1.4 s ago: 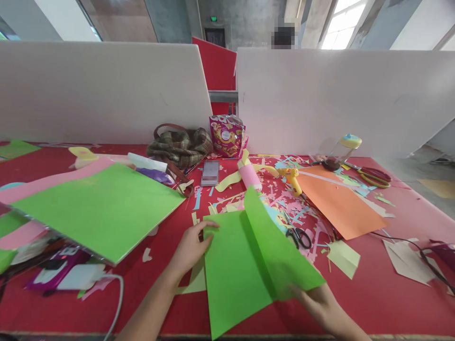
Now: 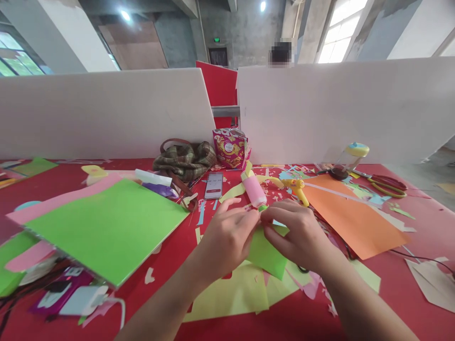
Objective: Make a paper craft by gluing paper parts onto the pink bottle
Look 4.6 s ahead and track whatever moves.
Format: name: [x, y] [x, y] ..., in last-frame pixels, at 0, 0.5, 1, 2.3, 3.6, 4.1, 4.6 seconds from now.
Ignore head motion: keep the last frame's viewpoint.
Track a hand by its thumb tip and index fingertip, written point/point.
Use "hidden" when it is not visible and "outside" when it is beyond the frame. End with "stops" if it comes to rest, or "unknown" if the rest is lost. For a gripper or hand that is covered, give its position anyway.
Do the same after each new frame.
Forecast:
folded green paper sheet: [267, 250] [251, 230] [258, 238] [252, 239] [269, 230] [266, 247] [237, 256]
left hand: [251, 223]/[255, 232] [232, 217]/[237, 216] [245, 231]/[252, 239] [236, 232]/[248, 236] [206, 217]/[208, 223] [220, 246]/[224, 235] [239, 263]/[238, 245]
right hand: [268, 224]/[262, 228] [269, 222]/[267, 233] [265, 227]/[263, 237] [269, 229]/[267, 239] [311, 221]/[304, 226] [302, 225]/[300, 231] [258, 293]/[262, 249]

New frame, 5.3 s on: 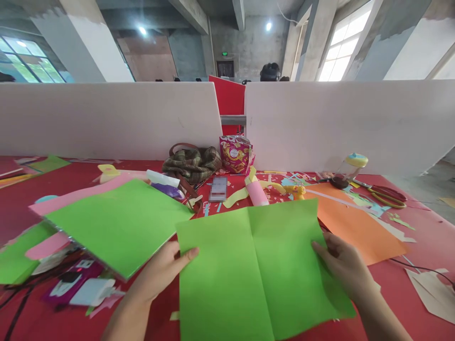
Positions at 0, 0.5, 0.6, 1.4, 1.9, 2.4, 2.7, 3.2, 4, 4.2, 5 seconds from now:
folded green paper sheet: [259, 273] [264, 286] [264, 285] [263, 289] [265, 291] [266, 294] [266, 292] [265, 279] [268, 283] [270, 282] [279, 282]
left hand: [200, 247]/[180, 262] [223, 249]/[222, 244] [232, 251]/[234, 240] [236, 247]/[246, 233] [240, 249]/[247, 235] [246, 249]/[247, 235] [247, 249]/[248, 235] [259, 267]/[249, 234] [257, 261]/[249, 233] [258, 262]/[252, 236] unknown
right hand: [312, 243]/[311, 244] [298, 250]/[296, 233] [296, 243]/[293, 227] [293, 237]/[295, 242] [295, 238]/[297, 245] [295, 242]/[298, 252] [295, 242]/[299, 249] [295, 233]/[301, 242] [299, 241]/[304, 248] [301, 244]/[311, 256] [309, 255]/[316, 268]

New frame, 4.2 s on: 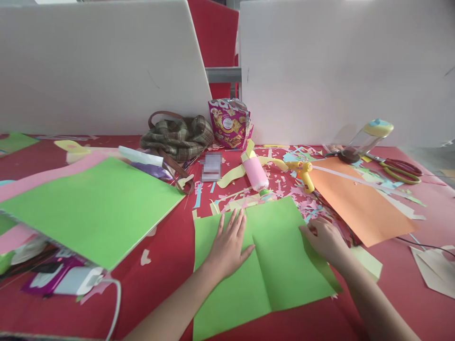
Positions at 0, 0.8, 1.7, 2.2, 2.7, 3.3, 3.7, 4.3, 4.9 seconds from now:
folded green paper sheet: [267, 263] [276, 261] [293, 254] [310, 253] [305, 246] [265, 227] [253, 230] [258, 246] [260, 250]
right hand: [301, 225]/[311, 237] [309, 237]/[316, 248] [324, 262]/[340, 274] [355, 269]/[362, 276] [369, 243]/[359, 235] [331, 208]/[311, 201] [275, 250]/[264, 225] [269, 241]/[269, 217] [264, 244]/[264, 223]

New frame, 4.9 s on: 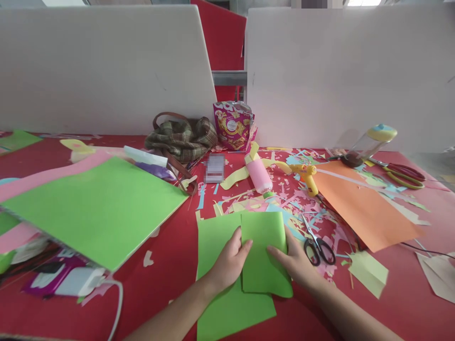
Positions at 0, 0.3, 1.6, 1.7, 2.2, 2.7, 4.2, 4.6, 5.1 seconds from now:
folded green paper sheet: [264, 253] [264, 255] [265, 252] [262, 250] [259, 253] [260, 259] [256, 235] [259, 243] [265, 256]
left hand: [251, 241]/[239, 225] [251, 242]/[241, 226] [250, 238]/[245, 225] [249, 237]/[246, 227] [249, 237]/[248, 232] [251, 240]/[246, 248] [241, 232]/[236, 216] [245, 236]/[239, 220] [252, 242]/[244, 224]
right hand: [269, 247]/[269, 225] [268, 248]/[267, 227] [269, 248]/[268, 227] [269, 246]/[267, 229] [274, 240]/[274, 239] [278, 234]/[282, 242] [273, 241]/[274, 249] [274, 238]/[282, 246] [279, 230]/[289, 242]

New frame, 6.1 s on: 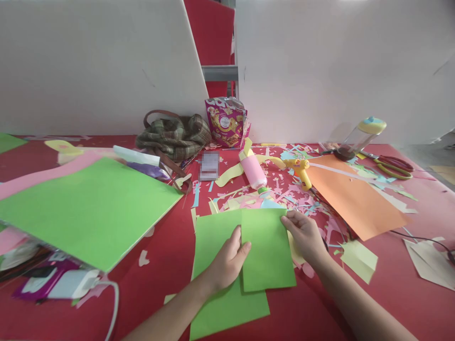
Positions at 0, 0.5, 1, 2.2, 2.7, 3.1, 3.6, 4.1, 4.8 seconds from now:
folded green paper sheet: [267, 249] [248, 268] [249, 272] [236, 247] [239, 251] [238, 257] [235, 249] stops
left hand: [249, 241]/[241, 224] [234, 235]/[237, 227] [228, 243]/[234, 238] [211, 227]/[218, 219] [239, 231]/[239, 216] [244, 236]/[241, 217] [252, 246]/[241, 216] [250, 243]/[240, 216] [261, 265]/[241, 215]
right hand: [281, 219]/[281, 223] [262, 241]/[257, 231] [259, 247]/[254, 238] [242, 220]/[241, 219] [244, 222]/[244, 223] [251, 235]/[247, 235] [259, 254]/[253, 248] [267, 269]/[263, 270] [273, 276]/[262, 269]

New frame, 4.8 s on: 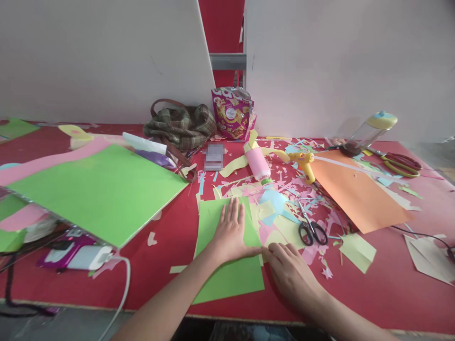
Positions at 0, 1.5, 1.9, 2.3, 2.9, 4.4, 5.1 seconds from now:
folded green paper sheet: [240, 235] [238, 234] [230, 231] [231, 234] [233, 233] [241, 224] [255, 214]
left hand: [262, 251]/[244, 205] [254, 246]/[243, 203] [220, 203]/[219, 193] [210, 199]/[209, 191] [216, 199]/[217, 196] [241, 217]/[240, 208] [225, 203]/[210, 215]
right hand: [273, 261]/[262, 255] [246, 209]/[241, 197] [227, 281]/[226, 230] [233, 278]/[231, 240] [236, 274]/[231, 247] [249, 251]/[248, 221] [296, 207]/[292, 202]

